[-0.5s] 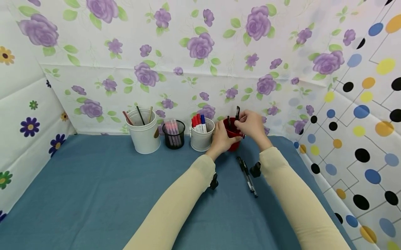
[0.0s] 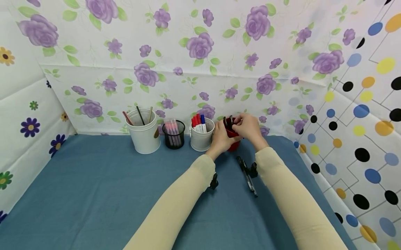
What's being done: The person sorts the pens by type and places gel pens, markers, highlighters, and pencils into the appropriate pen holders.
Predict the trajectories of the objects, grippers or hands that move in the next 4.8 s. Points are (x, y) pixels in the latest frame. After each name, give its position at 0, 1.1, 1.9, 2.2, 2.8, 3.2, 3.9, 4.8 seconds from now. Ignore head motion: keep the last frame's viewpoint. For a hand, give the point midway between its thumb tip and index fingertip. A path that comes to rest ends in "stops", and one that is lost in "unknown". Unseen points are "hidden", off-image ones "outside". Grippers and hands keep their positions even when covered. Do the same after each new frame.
black gel pen: (246, 174) (246, 174) (243, 174) (241, 173) (241, 164) (247, 151) (245, 110) (234, 121)
right hand: (232, 124) (239, 154) (237, 168) (236, 169) (236, 161) (242, 145) (242, 108) (232, 122)

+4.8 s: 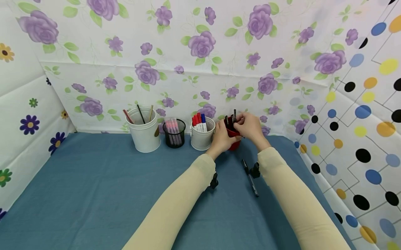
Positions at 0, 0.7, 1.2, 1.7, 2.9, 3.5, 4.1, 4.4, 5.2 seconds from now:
black gel pen: (250, 178) (250, 178) (250, 178) (250, 178) (255, 153) (253, 115) (244, 113) (242, 116) (237, 121)
right hand: (233, 122) (243, 124) (247, 149) (244, 167) (249, 148) (250, 114) (241, 111) (239, 116) (238, 118)

